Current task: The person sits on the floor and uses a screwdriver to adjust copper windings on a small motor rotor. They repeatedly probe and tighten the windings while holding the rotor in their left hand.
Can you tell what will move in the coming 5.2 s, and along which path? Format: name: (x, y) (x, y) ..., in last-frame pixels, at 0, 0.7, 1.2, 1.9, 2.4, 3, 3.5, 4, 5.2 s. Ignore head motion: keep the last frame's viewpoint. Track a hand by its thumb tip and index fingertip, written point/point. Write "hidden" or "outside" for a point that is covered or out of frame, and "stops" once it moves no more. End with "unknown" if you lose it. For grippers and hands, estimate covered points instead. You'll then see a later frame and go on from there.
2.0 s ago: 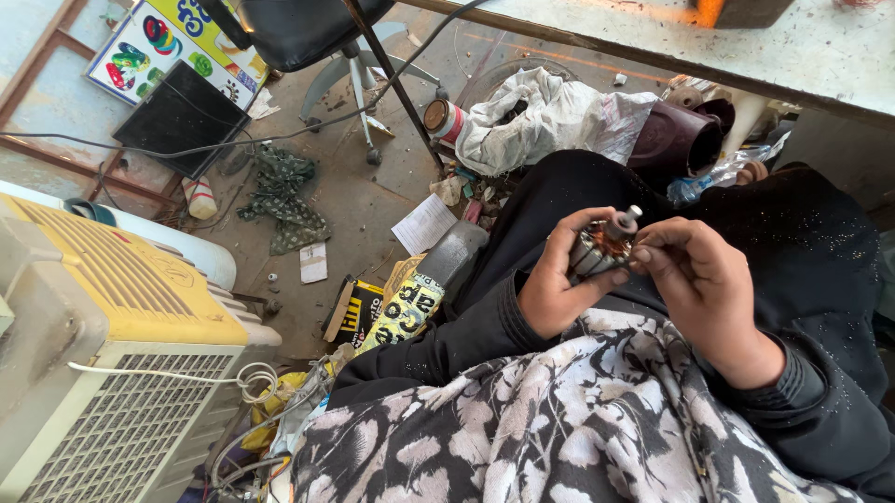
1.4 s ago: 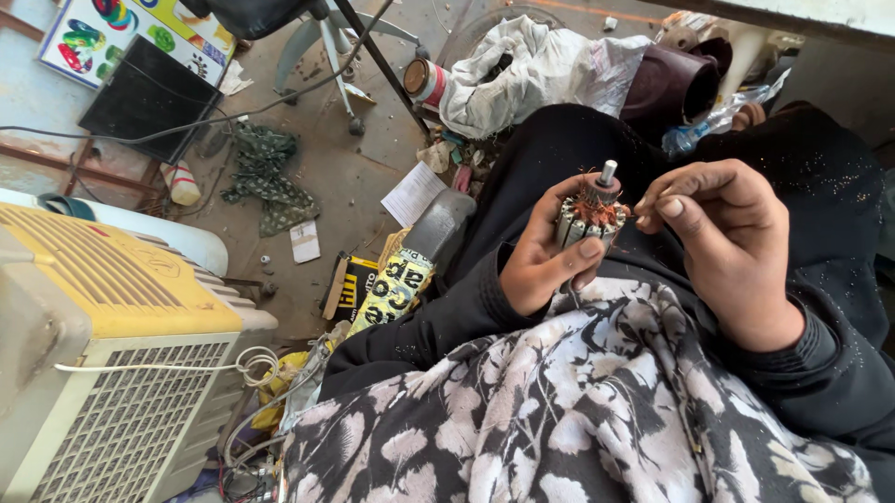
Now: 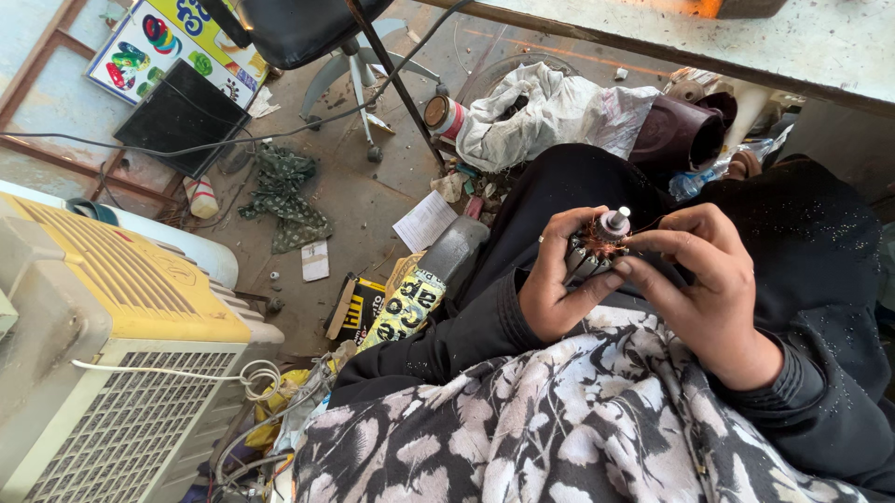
small motor rotor with copper windings: (597, 249) (577, 230) (568, 240) (584, 252) (608, 261) (604, 259) (605, 253) (598, 253) (613, 266)
left hand: (615, 276)/(596, 212) (551, 222)/(578, 191) (533, 209)/(588, 221) (562, 240)/(592, 213) (613, 281)/(621, 238) (618, 277)/(614, 230) (609, 265)/(608, 222) (609, 261)/(613, 225) (612, 290)/(626, 234)
right hand: (622, 265)/(636, 238) (645, 278)/(646, 275) (623, 292)/(616, 286) (627, 273)/(632, 239) (652, 242)/(663, 238) (636, 262)/(645, 244) (634, 269)/(636, 256) (630, 270)/(650, 253) (662, 262)/(664, 259)

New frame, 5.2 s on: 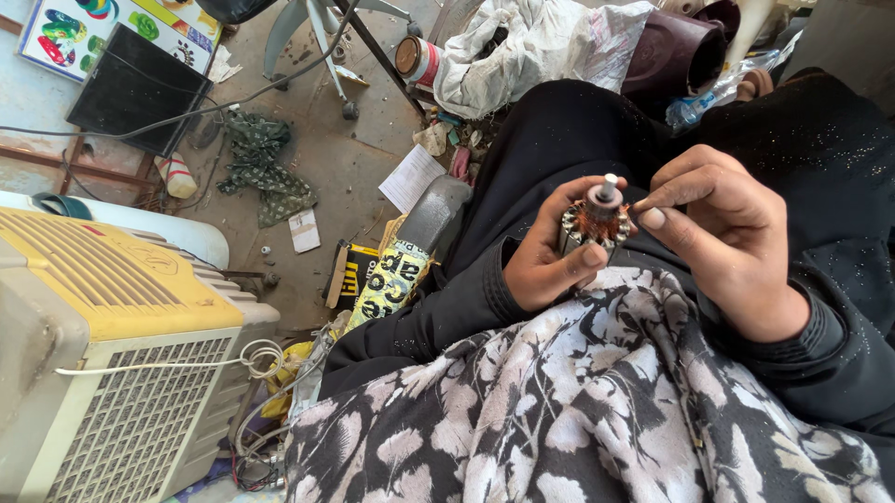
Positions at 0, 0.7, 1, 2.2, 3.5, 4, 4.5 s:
small motor rotor with copper windings: (596, 224) (592, 226) (600, 234) (554, 227) (580, 260) (581, 265) (577, 270)
left hand: (595, 252)/(609, 186) (608, 267)/(604, 185) (611, 272)/(620, 198) (554, 223)/(575, 199) (576, 262)/(615, 217) (575, 273)/(613, 218) (568, 277)/(609, 214)
right hand: (648, 217)/(650, 213) (668, 221)/(669, 220) (637, 239)/(639, 235) (604, 287)/(594, 260) (609, 302)/(591, 267) (611, 307)/(598, 294) (631, 264)/(628, 256)

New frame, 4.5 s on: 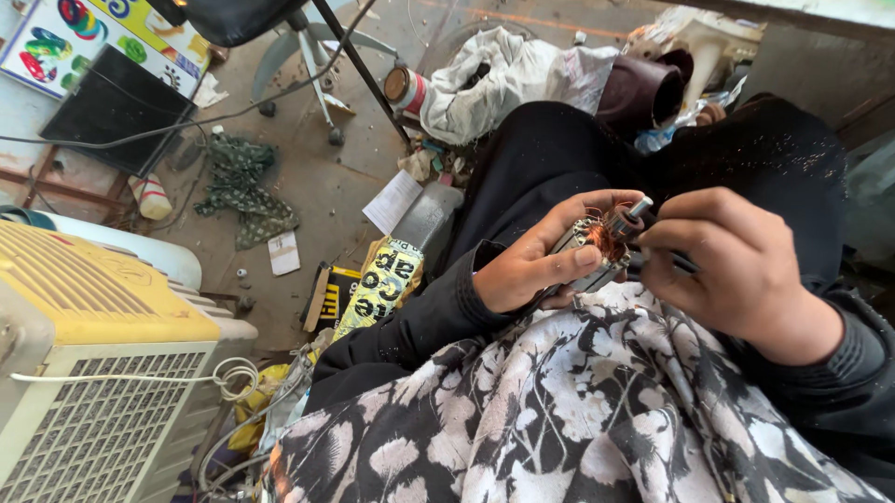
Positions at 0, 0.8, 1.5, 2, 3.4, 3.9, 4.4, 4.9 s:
small motor rotor with copper windings: (598, 247) (586, 247) (596, 229) (602, 228) (587, 232) (567, 218) (532, 205) (536, 219)
green-handled screwdriver: outside outside outside outside outside outside (662, 220) (626, 253)
left hand: (594, 250)/(627, 197) (583, 242)/(620, 204) (600, 238)/(621, 194) (611, 246)/(626, 183) (588, 232)/(616, 189) (560, 210)/(592, 176) (506, 209)/(555, 160) (526, 247)/(557, 175)
right hand: (648, 243)/(649, 232) (637, 274)/(611, 252) (670, 271)/(654, 238) (684, 267)/(665, 232) (686, 169)/(690, 154) outside (679, 249)/(662, 195) (662, 295)/(626, 237)

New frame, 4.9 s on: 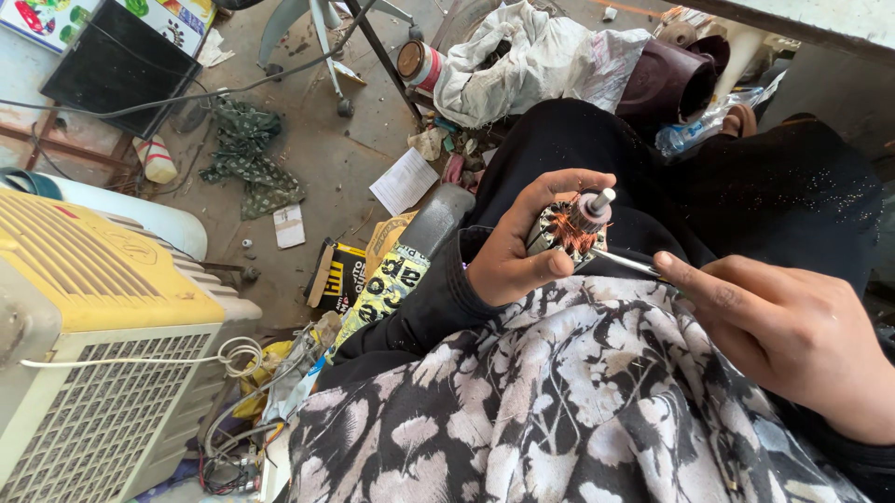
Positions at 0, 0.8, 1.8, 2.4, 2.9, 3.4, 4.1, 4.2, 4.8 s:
small motor rotor with copper windings: (571, 235) (578, 248) (575, 251) (569, 234) (585, 232) (591, 233) (603, 243) (606, 243) (599, 226)
green-handled screwdriver: (660, 272) (684, 301) (801, 159) outside hidden hidden hidden hidden hidden
left hand: (562, 266)/(593, 188) (581, 296)/(603, 209) (543, 220)/(619, 199) (539, 210)/(597, 174) (572, 232)/(609, 185) (599, 269)/(607, 193) (576, 216)/(623, 194) (580, 213)/(628, 200) (576, 212)/(609, 176)
right hand: (691, 314)/(659, 254) (694, 329)/(655, 271) (785, 188)/(806, 126) (834, 79)/(840, 41) (635, 236)/(632, 222) (649, 237)/(657, 230) (654, 221)/(663, 216) (654, 217)/(667, 213) (642, 240)/(651, 232)

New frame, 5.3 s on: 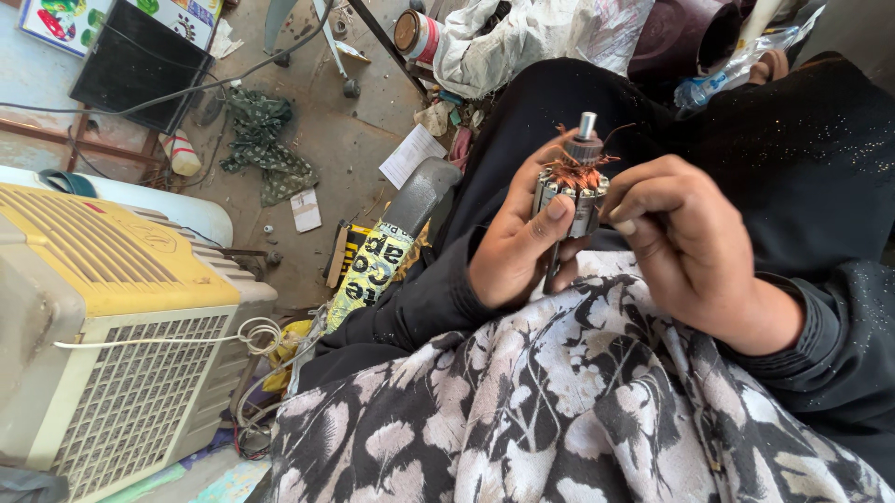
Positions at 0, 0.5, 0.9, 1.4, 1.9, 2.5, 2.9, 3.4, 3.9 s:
small motor rotor with copper windings: (571, 200) (556, 193) (540, 171) (555, 173) (558, 178) (549, 181) (555, 189) (557, 205) (557, 212)
left hand: (558, 202)/(575, 137) (524, 176)/(560, 140) (513, 174)/(540, 133) (513, 168)/(571, 154) (539, 194)/(565, 148) (538, 214)/(545, 142) (525, 202)/(576, 152) (570, 243)/(532, 132) (592, 259)/(516, 130)
right hand: (623, 207)/(629, 209) (632, 194)/(650, 150) (608, 252)/(589, 211) (627, 224)/(609, 217) (643, 207)/(627, 208) (596, 338)/(583, 293) (634, 229)/(640, 195) (608, 243)/(610, 199) (614, 228)/(608, 200)

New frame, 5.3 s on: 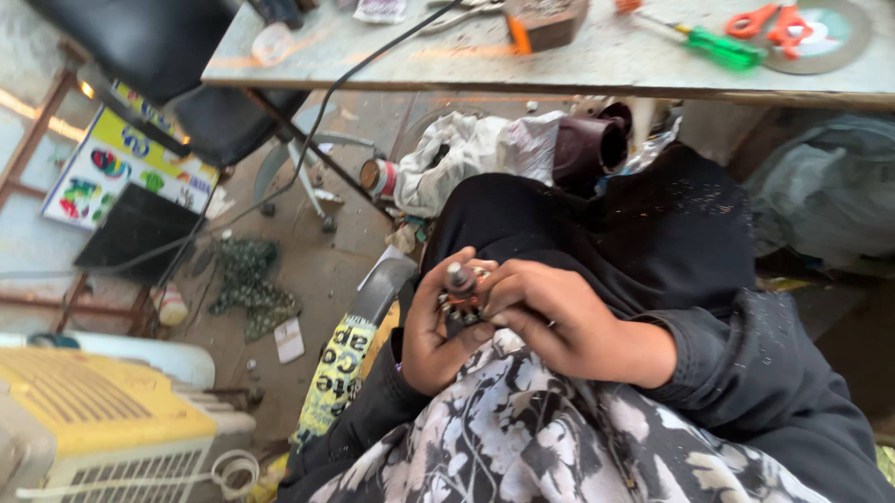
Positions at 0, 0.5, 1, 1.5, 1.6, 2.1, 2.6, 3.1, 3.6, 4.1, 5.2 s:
small motor rotor with copper windings: (463, 298) (470, 289) (455, 284) (455, 282) (450, 283) (467, 291) (473, 294) (505, 282) (481, 271) (469, 261) (498, 302)
left hand: (486, 330)/(464, 254) (490, 326)/(468, 251) (488, 321)/(436, 233) (486, 312)/(454, 239) (479, 310)/(454, 239) (496, 323)/(472, 247) (519, 318)/(464, 242) (495, 294)/(508, 247) (492, 295)/(480, 244) (465, 272)/(467, 227) (477, 296)/(513, 272)
right hand: (499, 314)/(500, 308) (508, 270)/(507, 259) (482, 317)/(484, 281) (494, 279)/(495, 269) (498, 276)/(500, 267) (508, 266)/(508, 259) (505, 295)/(495, 260) (510, 260)/(511, 215) (503, 273)/(502, 260) (503, 277)/(503, 273) (523, 264)/(526, 260)

